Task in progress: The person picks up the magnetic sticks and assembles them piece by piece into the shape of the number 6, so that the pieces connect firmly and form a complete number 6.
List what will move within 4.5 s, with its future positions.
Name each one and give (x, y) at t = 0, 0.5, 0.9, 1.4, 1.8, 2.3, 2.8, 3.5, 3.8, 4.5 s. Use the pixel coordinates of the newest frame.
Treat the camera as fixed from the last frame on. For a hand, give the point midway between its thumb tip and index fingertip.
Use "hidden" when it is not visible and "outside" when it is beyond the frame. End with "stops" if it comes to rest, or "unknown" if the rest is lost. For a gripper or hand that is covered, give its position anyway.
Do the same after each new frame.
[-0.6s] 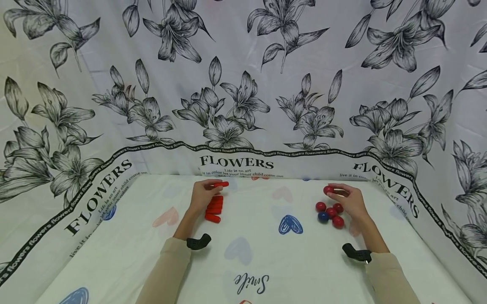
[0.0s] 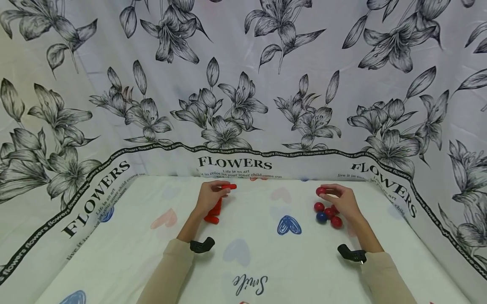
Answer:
red magnetic stick: (229, 187) (233, 186) (235, 186) (238, 186) (241, 188) (245, 190) (253, 192) (263, 200) (265, 204) (266, 207)
red magnetic ball: (321, 192) (315, 193) (311, 193) (307, 193) (304, 193) (299, 193) (293, 195) (283, 201) (280, 204) (278, 207)
left hand: (224, 187) (228, 187) (229, 187) (233, 187) (236, 188) (240, 190) (248, 192) (259, 201) (260, 204) (261, 208)
right hand: (318, 191) (311, 192) (306, 192) (301, 192) (299, 192) (295, 193) (289, 195) (279, 200) (276, 203) (273, 207)

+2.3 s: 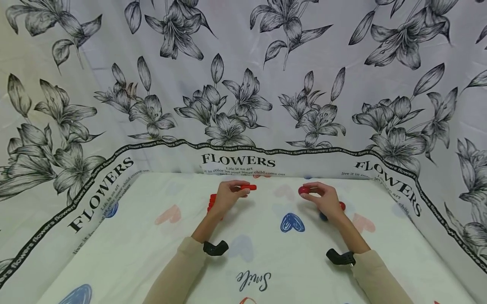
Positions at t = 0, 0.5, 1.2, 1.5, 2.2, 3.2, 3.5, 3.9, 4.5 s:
red magnetic stick: (249, 187) (256, 189) (266, 198) (268, 201) stops
red magnetic ball: (303, 191) (296, 193) (286, 199) (283, 201) (281, 205) stops
left hand: (244, 187) (251, 189) (262, 198) (263, 201) (264, 205) stops
right hand: (299, 190) (292, 192) (282, 198) (279, 200) (276, 205) (276, 208) (281, 204) (285, 202) (322, 189)

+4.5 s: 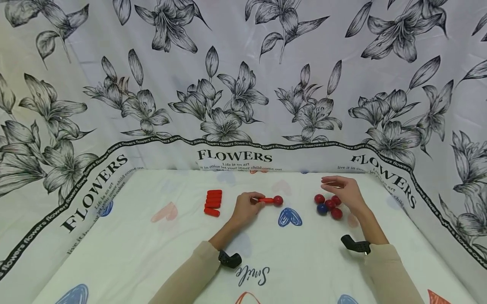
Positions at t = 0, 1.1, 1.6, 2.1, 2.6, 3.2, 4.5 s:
red magnetic ball: (320, 199) (319, 199) (319, 199) (320, 194) (319, 186) (308, 187) (276, 205)
right hand: (319, 183) (315, 195) (314, 197) (316, 192) (315, 184) (304, 184) (271, 206)

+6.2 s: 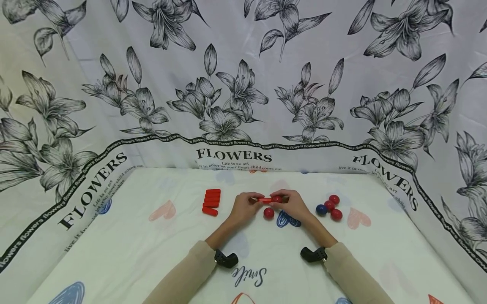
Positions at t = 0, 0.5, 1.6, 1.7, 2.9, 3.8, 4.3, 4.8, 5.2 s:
red magnetic stick: (266, 200) (267, 199) (273, 194) (273, 194) (271, 197) stops
red magnetic ball: (276, 199) (278, 197) (285, 194) (285, 194) (283, 196) stops
red magnetic ball: (269, 214) (269, 214) (269, 213) (268, 212) (256, 197) stops
left hand: (259, 201) (257, 198) (267, 214) (266, 213) (253, 197) (256, 199) (256, 198) (255, 197) (247, 191)
right hand: (265, 200) (268, 199) (274, 195) (274, 195) (272, 197) stops

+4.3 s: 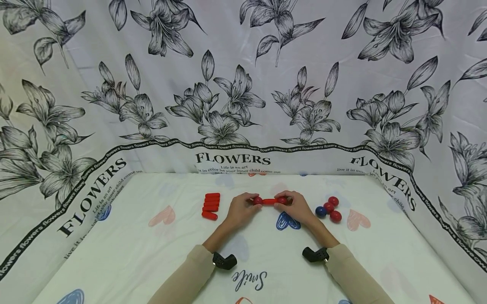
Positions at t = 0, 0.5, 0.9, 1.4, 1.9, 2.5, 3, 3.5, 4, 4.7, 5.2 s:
red magnetic stick: (212, 195) (212, 195) (212, 195) (212, 195) (212, 195) (214, 195) (213, 192) (222, 189) (241, 201) (244, 207) (245, 205)
left hand: (255, 201) (254, 200) (246, 194) (230, 188) (209, 184) (207, 193) (206, 191) (216, 188) (235, 199) (242, 207) (244, 210)

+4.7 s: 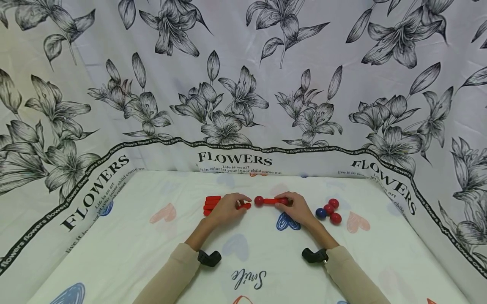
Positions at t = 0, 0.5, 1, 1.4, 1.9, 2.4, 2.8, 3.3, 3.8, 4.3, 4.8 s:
red magnetic stick: (245, 206) (246, 205) (254, 211) stops
left hand: (243, 206) (245, 209) (253, 215) stops
right hand: (270, 203) (270, 202) (270, 202) (270, 202) (270, 203) (272, 201) (281, 194) (298, 186) (320, 185) (332, 195) (329, 200)

